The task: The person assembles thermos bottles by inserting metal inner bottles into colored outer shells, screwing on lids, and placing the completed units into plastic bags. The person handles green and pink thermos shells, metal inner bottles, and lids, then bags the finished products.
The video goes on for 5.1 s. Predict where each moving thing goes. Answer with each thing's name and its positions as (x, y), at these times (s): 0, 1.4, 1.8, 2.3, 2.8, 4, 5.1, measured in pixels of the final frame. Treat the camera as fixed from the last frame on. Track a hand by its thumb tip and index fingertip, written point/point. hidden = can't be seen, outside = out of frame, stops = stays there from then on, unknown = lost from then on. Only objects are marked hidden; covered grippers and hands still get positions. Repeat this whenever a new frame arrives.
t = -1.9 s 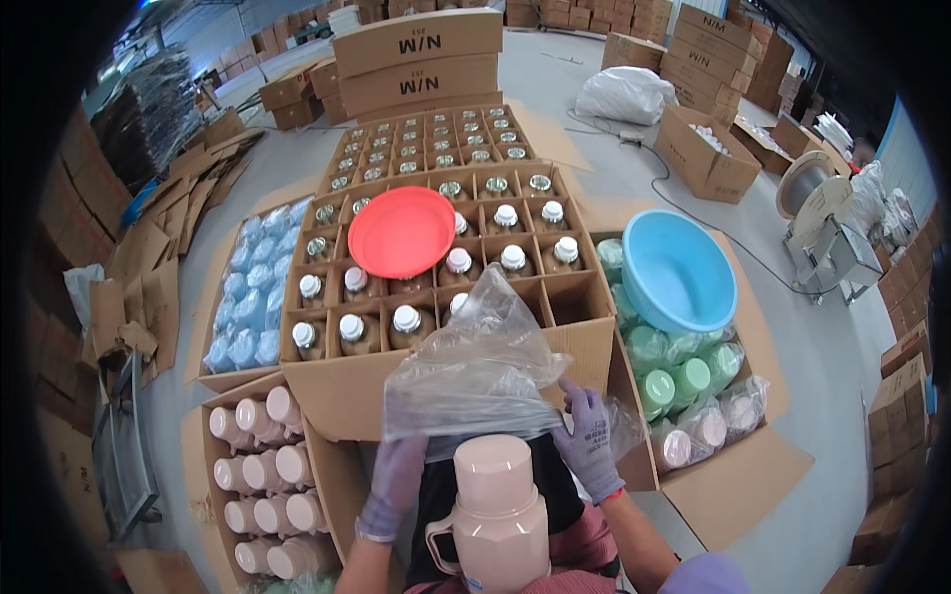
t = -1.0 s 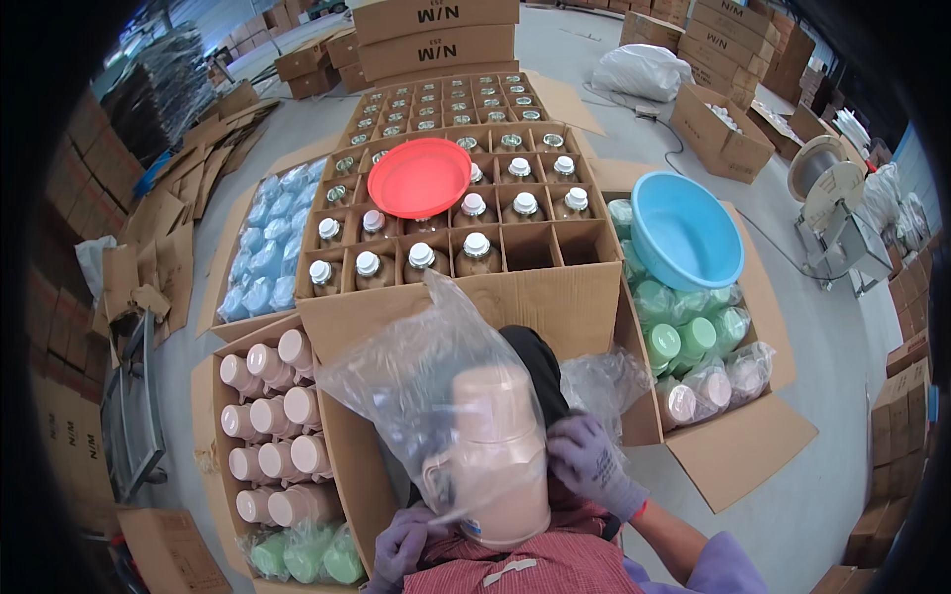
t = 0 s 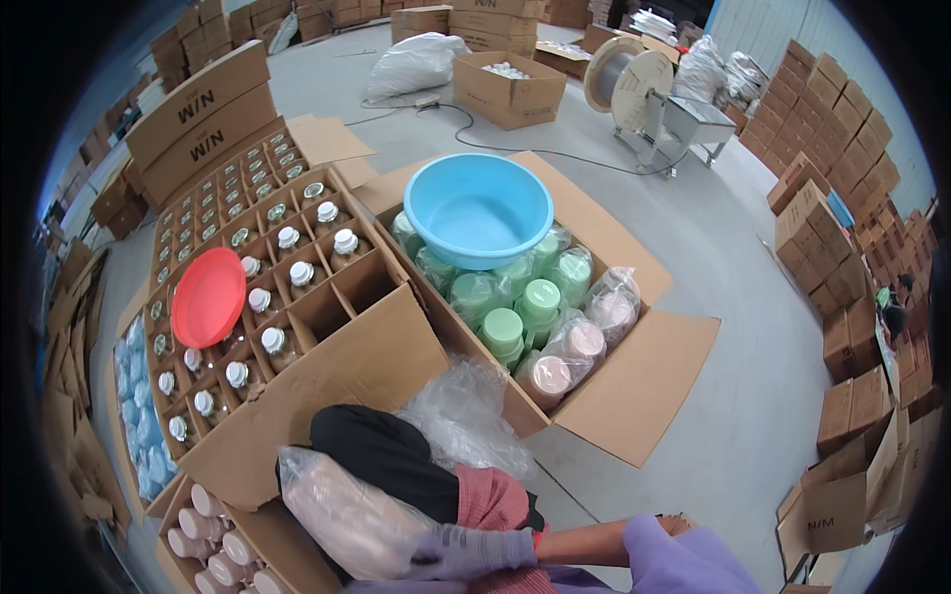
pink thermos with cap: (357, 520) (337, 509) (337, 509) (337, 509) (361, 527) (492, 319) (500, 330)
clear plastic bag: (351, 515) (335, 504) (335, 504) (335, 504) (356, 520) (491, 316) (500, 330)
green thermos shell: (502, 352) (366, 284) (223, 345) (221, 349) (199, 381) (257, 407) (275, 433)
green cup cap: (502, 330) (349, 247) (182, 313) (157, 358) (139, 409) (208, 367) (189, 310)
green screw-on base: hidden hidden hidden (272, 338) (250, 358) (300, 438) (260, 350)
left hand: outside (297, 408)/(239, 338) (245, 396)/(175, 355) (217, 393)/(216, 386) (199, 436)/(200, 421) (231, 454)/(227, 452) (268, 495)/(274, 465)
right hand: (409, 582)/(414, 568) (400, 330)/(413, 329) (246, 400)/(259, 379) (237, 432)/(223, 412) (408, 549)/(411, 532) (439, 344)/(445, 303) (271, 357)/(270, 350)

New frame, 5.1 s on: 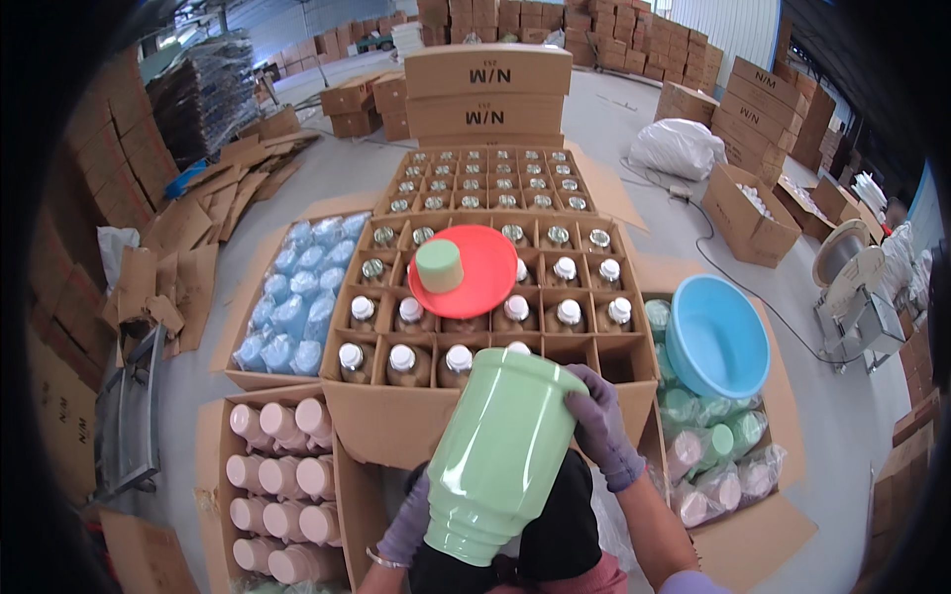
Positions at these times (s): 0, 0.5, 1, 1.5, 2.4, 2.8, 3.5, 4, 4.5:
green thermos shell: (502, 450) (522, 550) (522, 550) (522, 550) (522, 550) (522, 550) (463, 556) (483, 469) (469, 444)
green screw-on base: (530, 370) (519, 514) (526, 476) (533, 360) (525, 346) stops
silver inner bottle with white stopper: (617, 316) (617, 316) (617, 316) (617, 316) (558, 376) (486, 441) (479, 548) (531, 438) (500, 422)
left hand: (430, 484)/(449, 459) (415, 495)/(441, 481) (520, 494)/(512, 460) (524, 436)/(505, 397) (484, 388)/(515, 372) (454, 417)/(452, 371) (442, 548)/(440, 518) (478, 505)/(476, 475) (451, 433)/(451, 406)
right hand: (567, 397)/(546, 380) (573, 518)/(566, 472) (555, 434)/(541, 423) (521, 366)/(540, 339) (611, 383)/(627, 334) (565, 492)/(564, 454) outside/(472, 513) (528, 489)/(567, 380) (468, 436)/(503, 350)

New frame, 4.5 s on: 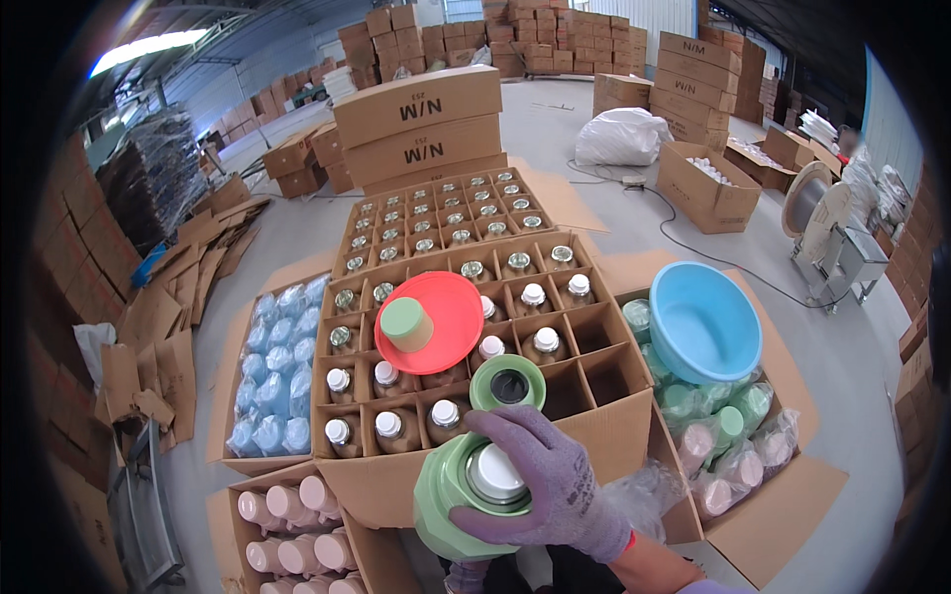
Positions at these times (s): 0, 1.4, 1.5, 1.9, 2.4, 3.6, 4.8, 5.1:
green thermos shell: (468, 502) outside outside outside outside outside outside (585, 580)
green screw-on base: (508, 388) (473, 429) (480, 440) (491, 451) (546, 563) (658, 575) (640, 580) (657, 562)
silver inner bottle with white stopper: (495, 474) (549, 579) (549, 579) (549, 579) hidden hidden hidden hidden
left hand: (451, 489)/(445, 462) (461, 466)/(465, 432) (489, 473)/(483, 446) (466, 472)/(495, 441) outside/(541, 556) outside (544, 575)/(556, 563) (579, 588)/(597, 569)
right hand: (458, 509)/(473, 418) (496, 457)/(472, 408) (486, 463)/(488, 417) (506, 477)/(500, 421) (582, 502)/(562, 494) (640, 571)/(649, 563) (634, 586)/(614, 543) (632, 538)/(626, 504)

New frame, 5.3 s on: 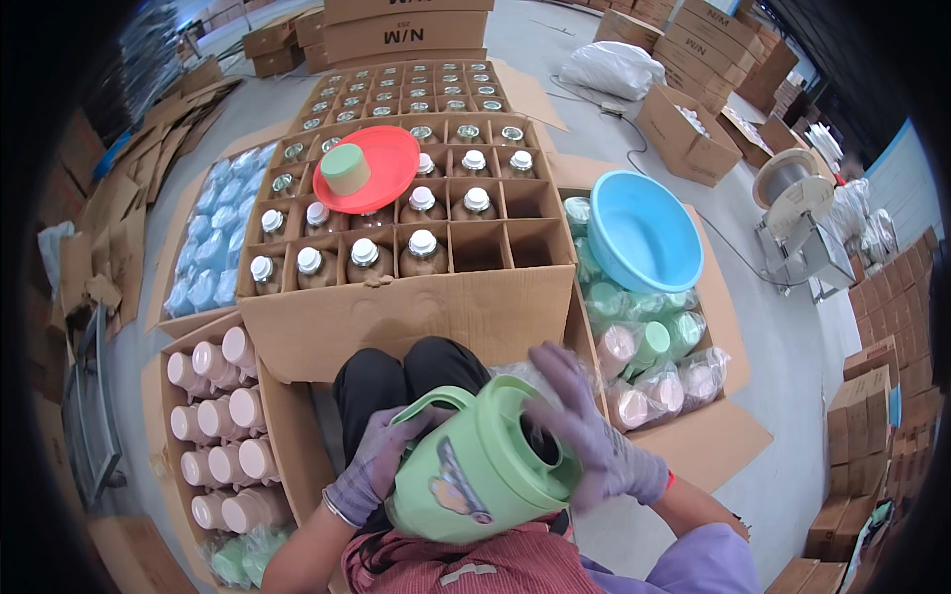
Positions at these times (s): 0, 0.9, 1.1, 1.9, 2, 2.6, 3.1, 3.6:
green thermos shell: (468, 472) (467, 479) (449, 451) (269, 299) (265, 299) (411, 436) (409, 470) (394, 424)
green cup cap: (345, 169) (345, 169) (345, 169) (332, 177) (319, 217) (424, 356) (364, 409) (362, 399)
green screw-on base: (532, 441) (489, 409) (464, 397) (229, 320) (228, 319) hidden hidden hidden
left hand: (434, 418)/(455, 418) (430, 454)/(439, 446) (387, 414)/(393, 398) (270, 347)/(274, 342) (268, 345)/(271, 342) (324, 445)/(336, 415) (328, 479)/(330, 457) (303, 407)/(313, 400)
right hand: (540, 473)/(521, 383) (501, 467)/(465, 384) (489, 466)/(443, 383) (333, 187)/(346, 138) (336, 260)/(320, 178) (400, 347)/(400, 336) (549, 332)/(554, 308) (671, 343)/(666, 341)

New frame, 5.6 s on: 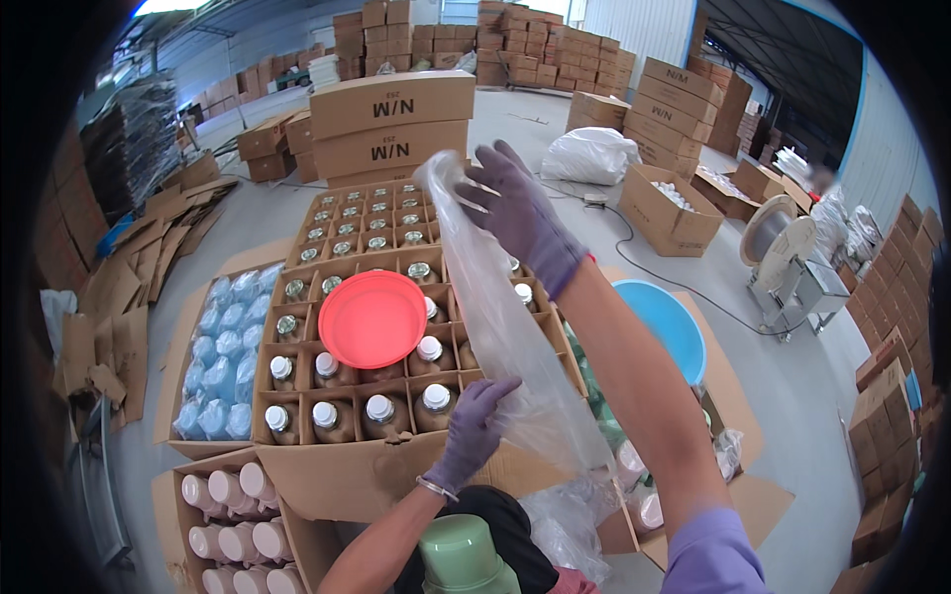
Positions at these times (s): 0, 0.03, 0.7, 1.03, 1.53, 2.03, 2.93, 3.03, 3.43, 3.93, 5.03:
green thermos shell: (475, 581) (475, 581) (475, 581) outside outside outside outside stops
green cup cap: (458, 548) (458, 548) (458, 548) (453, 550) outside outside outside stops
clear plastic bag: (505, 327) (489, 329) (433, 514) (463, 584) outside outside outside stops
pink thermos shell: hidden hidden outside outside outside outside outside outside (380, 496) outside outside
pink cup cap: hidden hidden outside outside outside outside outside outside outside (357, 333) (390, 326)
pink screw-on base: hidden hidden hidden hidden hidden hidden hidden hidden (382, 406) (454, 568) (473, 565)
left hand: (517, 418)/(494, 372) (501, 413)/(486, 375) outside/(398, 576) outside outside outside outside outside outside (365, 346)/(347, 311) outside/(433, 564)
right hand: (488, 152)/(479, 154) (488, 172)/(488, 164) (527, 559)/(525, 549) outside outside outside outside outside/(287, 589) (433, 462)/(405, 435) outside/(471, 567) (516, 585)/(485, 523)

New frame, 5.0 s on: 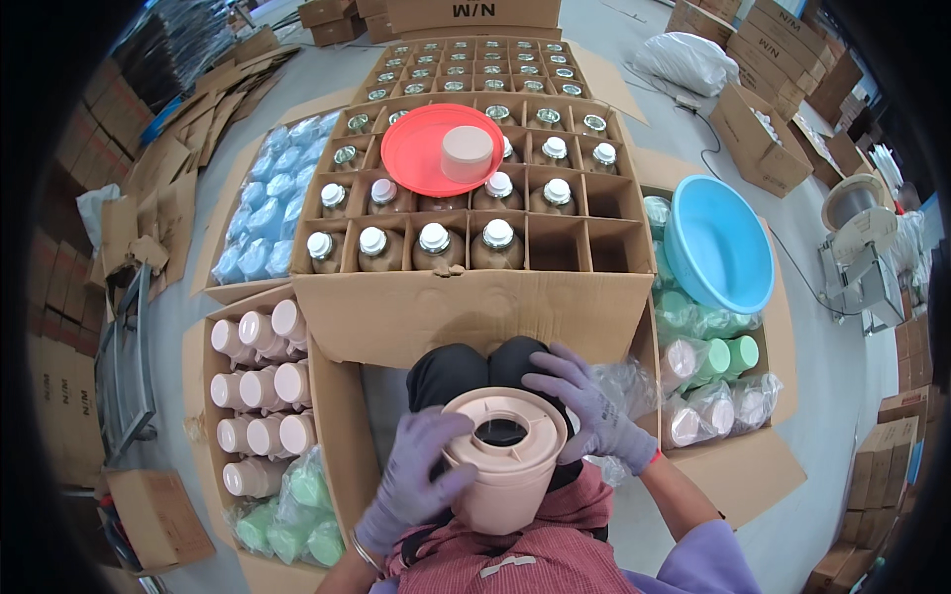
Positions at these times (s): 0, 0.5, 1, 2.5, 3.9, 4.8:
pink thermos shell: (502, 478) (500, 484) (501, 479) (493, 463) (493, 463) (441, 463)
pink screw-on base: (502, 429) (495, 434) (497, 432) (544, 287) (599, 255) (599, 255)
silver inner bottle with white stopper: (554, 199) (554, 199) (554, 199) (554, 199) (463, 298) (472, 447)
left hand: (464, 463)/(459, 418) (487, 481)/(491, 443) (472, 467)/(477, 431) (523, 362)/(521, 306) (448, 310)/(412, 222) (453, 446)/(451, 403)
right hand: (540, 464)/(528, 381) (522, 462)/(501, 384) (518, 415)/(490, 374) (564, 285)/(542, 269) (545, 372)/(542, 330) (467, 526)/(409, 406)

